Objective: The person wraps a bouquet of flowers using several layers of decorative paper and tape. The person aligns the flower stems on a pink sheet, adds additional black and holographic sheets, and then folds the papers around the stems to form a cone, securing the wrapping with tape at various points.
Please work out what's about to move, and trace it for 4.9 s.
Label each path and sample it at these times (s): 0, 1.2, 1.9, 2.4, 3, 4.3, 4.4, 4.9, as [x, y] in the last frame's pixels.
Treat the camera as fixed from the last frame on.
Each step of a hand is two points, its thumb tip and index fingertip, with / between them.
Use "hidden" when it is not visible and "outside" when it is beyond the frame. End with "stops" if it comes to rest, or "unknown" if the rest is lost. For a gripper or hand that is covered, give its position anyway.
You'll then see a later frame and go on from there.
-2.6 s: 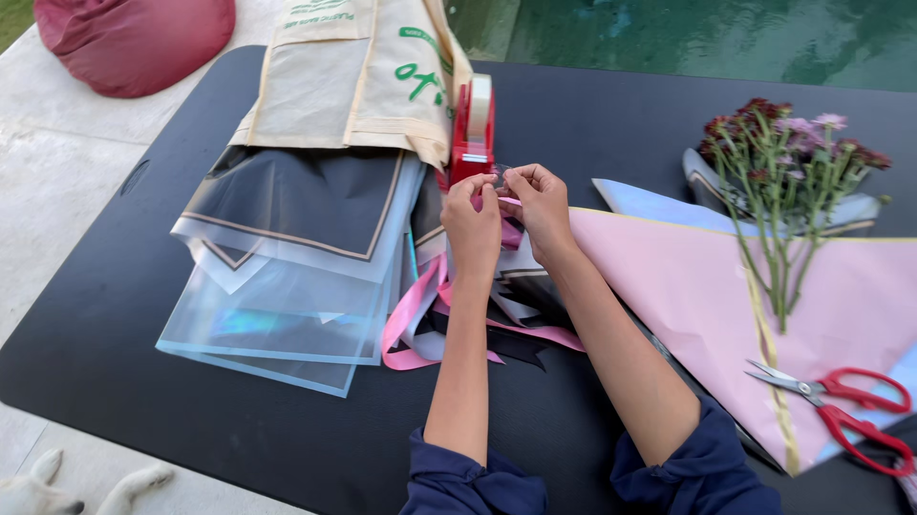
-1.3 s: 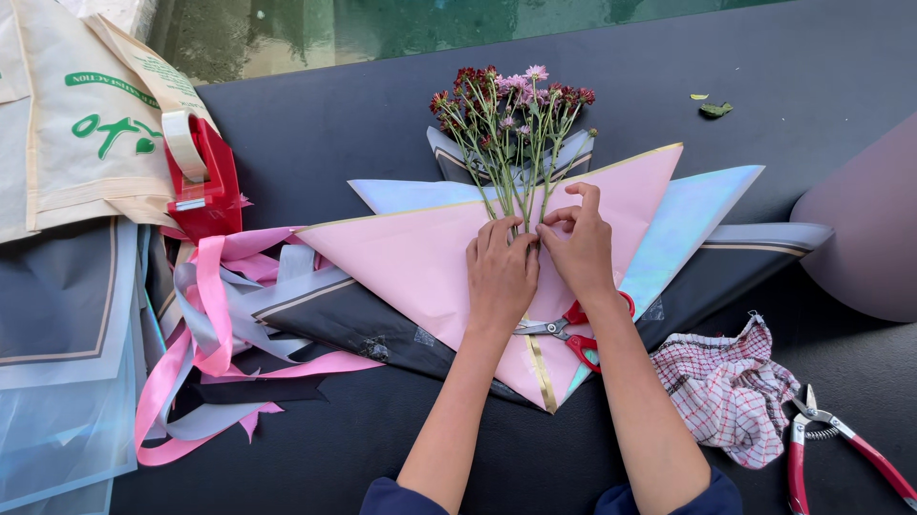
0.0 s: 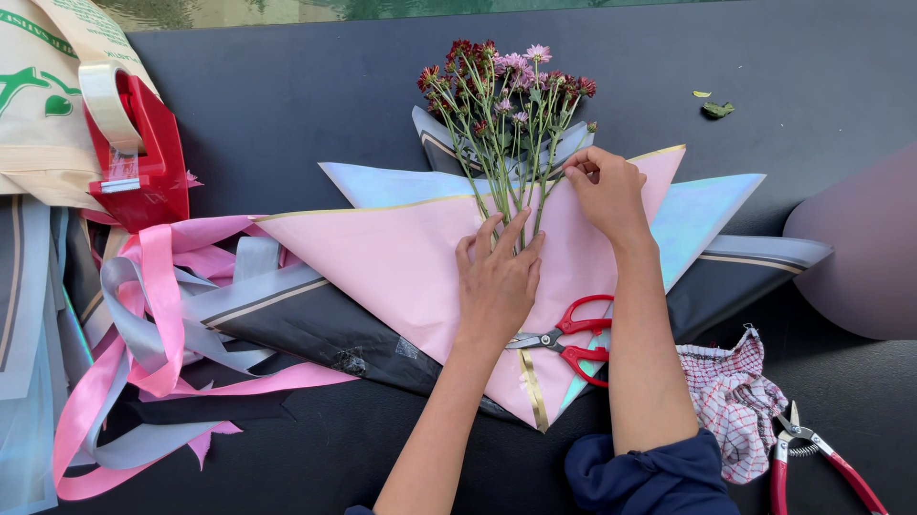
piece of clear tape: hidden hidden hidden hidden hidden [134, 193] [133, 193] [167, 201]
left hand: [534, 263]/[542, 239] [534, 264]/[543, 239] [534, 264]/[542, 239] [535, 261]/[543, 241] [182, 252]/[172, 219] [142, 196]/[156, 195] [138, 194]/[148, 195] [172, 202]/[175, 205]
right hand: [571, 172]/[564, 170] [562, 173]/[559, 171] [561, 183]/[564, 181] [570, 176]/[572, 176] [229, 190]/[214, 182] [126, 192]/[131, 205] [132, 195]/[135, 208] [171, 204]/[170, 202]

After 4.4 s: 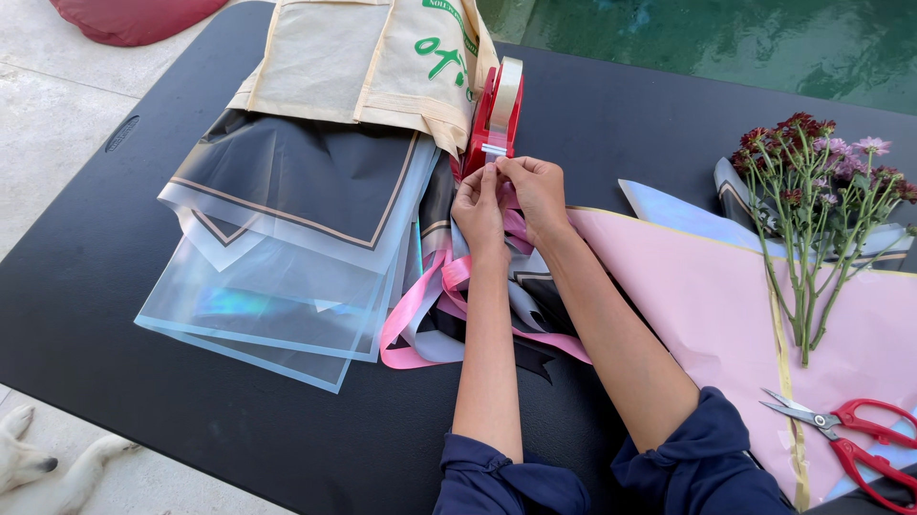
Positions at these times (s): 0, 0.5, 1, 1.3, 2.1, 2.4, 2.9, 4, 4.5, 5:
bunch of dark red and pink flowers: [814, 205] [814, 205] [814, 205] [814, 205] [814, 205] [810, 213] [813, 213] [796, 212] stops
piece of clear tape: [493, 160] [491, 173] [598, 179] [799, 265] [851, 296] [850, 299] [815, 301] [809, 259] [797, 261] [792, 258]
left hand: [493, 162]/[491, 165] [491, 175]/[488, 178] [577, 188]/[585, 185] [737, 278]/[745, 265] [804, 327]/[808, 298] [807, 337]/[802, 302] [805, 335]/[796, 308] [800, 338]/[789, 305] stops
right hand: [498, 162]/[495, 172] [499, 177]/[497, 175] [602, 181]/[592, 182] [812, 252]/[807, 245] [856, 303]/[893, 269] [865, 302]/[912, 269] [823, 302]/[881, 266] [818, 260]/[818, 264] [800, 259]/[803, 263] [800, 257]/[794, 254]

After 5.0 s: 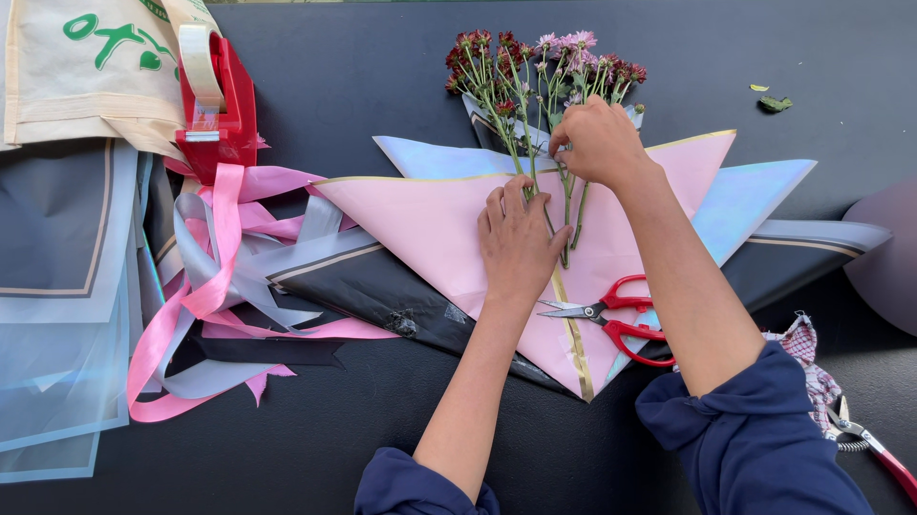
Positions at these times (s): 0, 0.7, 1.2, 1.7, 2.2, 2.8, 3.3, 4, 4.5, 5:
piece of clear tape: hidden hidden hidden hidden hidden hidden hidden [240, 173] [461, 154] [560, 191]
left hand: [565, 233]/[544, 203] [566, 232]/[543, 203] [567, 233]/[544, 204] [567, 232]/[544, 203] [566, 223]/[547, 188] [220, 182]/[225, 149] [172, 175]/[206, 142] [228, 168]/[230, 150] [425, 183]/[427, 169] [551, 211]/[552, 190]
right hand: [561, 154]/[554, 153] [572, 151]/[555, 130] [561, 158]/[556, 142] [547, 151]/[554, 140] [556, 151]/[555, 131] [268, 135]/[259, 128] [204, 103]/[221, 116] [238, 174]/[239, 173] [469, 154]/[472, 147] [564, 195]/[591, 135]

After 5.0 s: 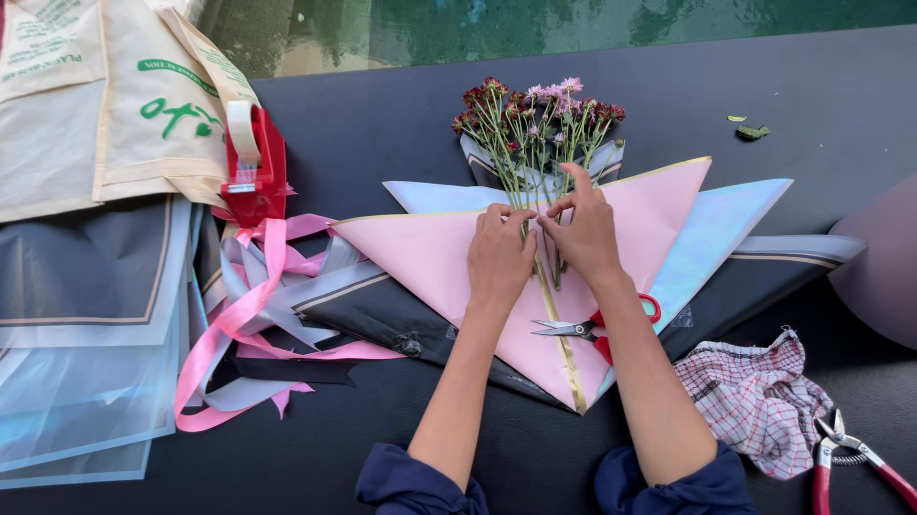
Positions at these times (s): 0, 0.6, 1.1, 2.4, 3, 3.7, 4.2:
piece of clear tape: [537, 217] [550, 204] [540, 222] [536, 224] [533, 222] hidden hidden
left hand: [531, 236]/[530, 217] [543, 251]/[530, 227] [544, 261]/[528, 227] [545, 262]/[527, 228] [535, 262]/[527, 226] [390, 213]/[378, 188] [211, 232]/[242, 204]
right hand: [542, 222]/[560, 168] [555, 202]/[559, 191] [549, 222]/[550, 221] [536, 222]/[550, 228] [537, 221]/[551, 226] [431, 196]/[432, 179] [245, 182]/[251, 185]

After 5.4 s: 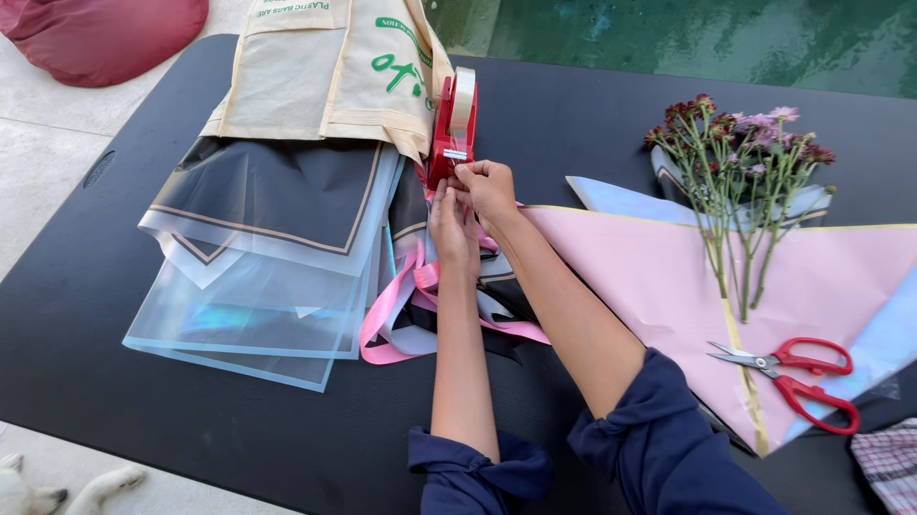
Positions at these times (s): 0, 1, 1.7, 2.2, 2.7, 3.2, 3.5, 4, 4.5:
piece of clear tape: [454, 169] [670, 211] [758, 242] [747, 236] [729, 239] [684, 232] [684, 237] stops
left hand: [450, 188]/[440, 177] [649, 221]/[652, 214] [720, 242]/[706, 211] [723, 267]/[708, 235] [714, 279]/[691, 240] [704, 281]/[674, 234] [705, 281]/[676, 242] [687, 281]/[681, 251] [676, 270]/[678, 251]
right hand: [449, 153]/[451, 156] [683, 203]/[685, 199] [768, 252]/[797, 217] [756, 237]/[759, 234] [738, 242]/[739, 240] [694, 230]/[699, 232] [690, 235]/[694, 239] stops

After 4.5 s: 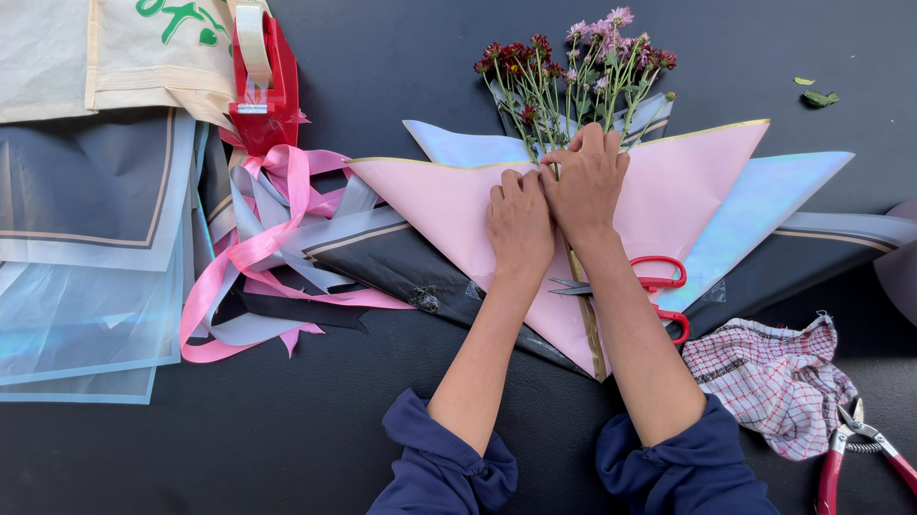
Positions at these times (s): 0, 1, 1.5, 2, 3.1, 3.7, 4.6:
piece of clear tape: hidden hidden hidden hidden [258, 108] [272, 136] [569, 173]
left hand: [533, 204]/[533, 183] [538, 204]/[535, 174] [544, 204]/[535, 172] [494, 178]/[499, 141] [260, 130]/[264, 115] [277, 130]/[284, 135] [514, 191]/[517, 180]
right hand: [545, 168]/[550, 168] [552, 169]/[554, 166] [550, 160]/[549, 161] [510, 147]/[503, 139] [255, 91]/[276, 103] [265, 126]/[269, 129] [580, 169]/[596, 141]

